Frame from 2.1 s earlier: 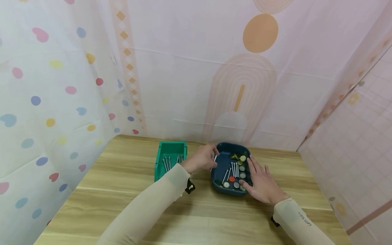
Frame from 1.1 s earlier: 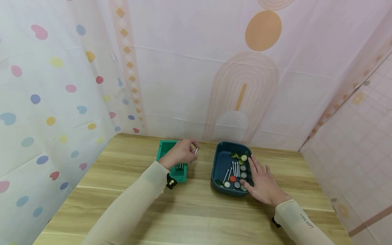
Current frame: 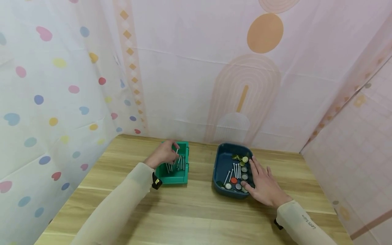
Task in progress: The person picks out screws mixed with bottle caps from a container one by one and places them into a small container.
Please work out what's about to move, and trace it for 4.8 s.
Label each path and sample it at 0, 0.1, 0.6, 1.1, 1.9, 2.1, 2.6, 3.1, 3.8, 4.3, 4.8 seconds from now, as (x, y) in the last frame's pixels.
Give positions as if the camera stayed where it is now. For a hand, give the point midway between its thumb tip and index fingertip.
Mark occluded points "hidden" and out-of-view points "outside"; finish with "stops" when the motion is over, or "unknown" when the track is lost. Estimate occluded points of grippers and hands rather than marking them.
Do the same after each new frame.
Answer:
long silver screw: (177, 152) (176, 152) hidden hidden hidden hidden hidden (178, 162) stops
left hand: (171, 153) (170, 153) (169, 154) (168, 156) (177, 147) (181, 146) (194, 149) (213, 154) (228, 161) (226, 169) (224, 171)

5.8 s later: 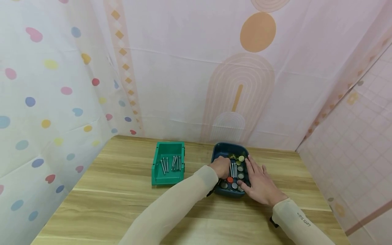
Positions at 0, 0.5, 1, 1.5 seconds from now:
left hand: (219, 171) (218, 173) (216, 167) (212, 164)

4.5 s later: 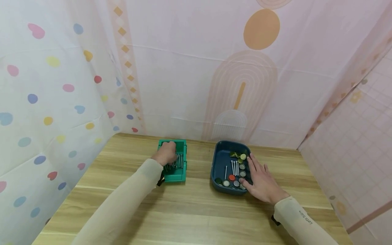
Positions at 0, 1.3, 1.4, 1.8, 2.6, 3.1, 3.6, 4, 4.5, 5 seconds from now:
left hand: (166, 157) (175, 145) (177, 145) (188, 147) (209, 153) (221, 159) (223, 164) (221, 168) stops

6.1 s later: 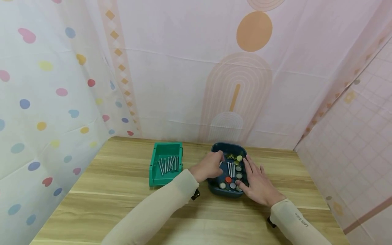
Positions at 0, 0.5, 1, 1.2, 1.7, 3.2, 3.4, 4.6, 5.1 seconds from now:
long silver screw: (220, 164) (211, 161) (201, 156) (197, 154) (183, 149) (169, 157) hidden hidden hidden
left hand: (213, 165) (205, 161) (195, 157) (191, 155) (177, 150) (163, 156) (163, 156) (166, 153) (180, 150)

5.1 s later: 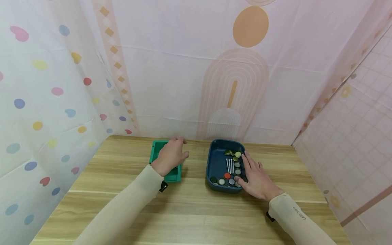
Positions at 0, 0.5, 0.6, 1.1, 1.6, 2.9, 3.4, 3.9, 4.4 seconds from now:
left hand: (178, 148) (192, 152) (196, 152) (213, 156) (222, 159) (217, 164) (217, 165) (216, 160) (215, 162)

